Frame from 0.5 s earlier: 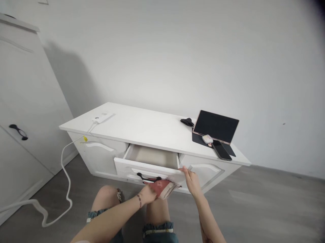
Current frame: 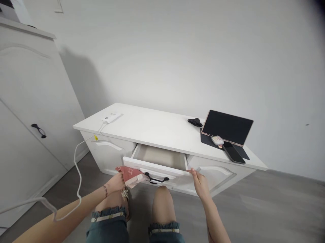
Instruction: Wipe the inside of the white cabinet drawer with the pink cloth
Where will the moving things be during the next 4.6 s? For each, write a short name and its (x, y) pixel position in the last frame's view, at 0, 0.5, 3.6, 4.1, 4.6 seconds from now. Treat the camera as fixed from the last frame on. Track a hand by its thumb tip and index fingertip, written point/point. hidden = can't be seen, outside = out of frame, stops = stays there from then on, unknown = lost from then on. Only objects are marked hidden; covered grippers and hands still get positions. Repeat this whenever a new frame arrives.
pink patterned cloth: hidden (158, 177) hidden (110, 231) (122, 222)
white drawer with black handle: (157, 173) (154, 169) (161, 155) stops
white drawer with black handle: hidden hidden (156, 179) (154, 195) (153, 202)
right hand: (192, 168)/(185, 173) (187, 170)/(187, 176) (154, 200)/(155, 184) (155, 210)/(152, 203) (162, 210)/(160, 199)

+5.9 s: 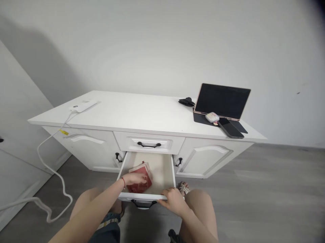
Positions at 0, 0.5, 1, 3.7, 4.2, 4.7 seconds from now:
pink patterned cloth: hidden hidden (144, 159) (137, 162) hidden hidden
white drawer with black handle: (146, 197) (147, 198) (147, 200) (146, 196) (147, 196) (146, 183)
right hand: (159, 200)/(162, 198) (161, 204)/(160, 200) (161, 207)/(160, 202) (162, 202)/(160, 196) (161, 198)/(163, 195) (161, 184)/(164, 181)

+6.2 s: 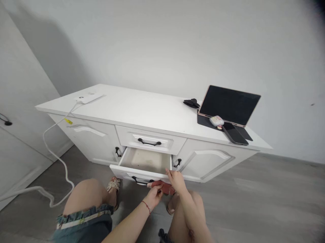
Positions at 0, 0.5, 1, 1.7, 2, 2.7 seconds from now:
pink patterned cloth: (162, 187) (141, 186) (128, 180) (155, 189) (139, 195) (135, 184)
white drawer with black handle: (144, 175) (143, 174) (143, 175) (143, 174) (144, 172) (147, 158)
left hand: (163, 185)/(160, 182) (140, 186)/(138, 182) (131, 177)/(127, 176) (156, 185)/(152, 181) (133, 191)/(134, 186) (131, 182)/(130, 180)
right hand: (166, 174)/(168, 169) (166, 170)/(168, 178) (166, 171)/(168, 179) (163, 178)/(165, 176) (165, 174)/(166, 171) (165, 156)/(168, 162)

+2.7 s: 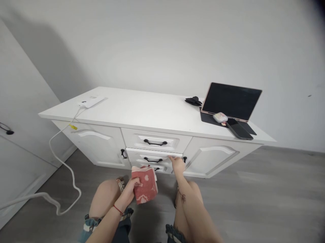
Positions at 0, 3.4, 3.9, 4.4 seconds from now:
pink patterned cloth: (145, 185) hidden hidden (170, 156)
white drawer with black handle: (155, 140) (154, 140) (152, 157) (148, 184)
left hand: (140, 183)/(139, 181) (153, 143)/(153, 142) unknown

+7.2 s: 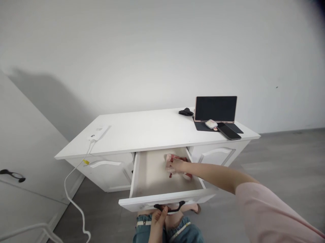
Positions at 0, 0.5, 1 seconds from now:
pink patterned cloth: hidden (177, 184) (142, 178)
white drawer with black handle: (167, 199) (168, 200) (167, 176)
left hand: (170, 205)/(164, 218) (168, 208)/(165, 220) (163, 178)/(170, 184)

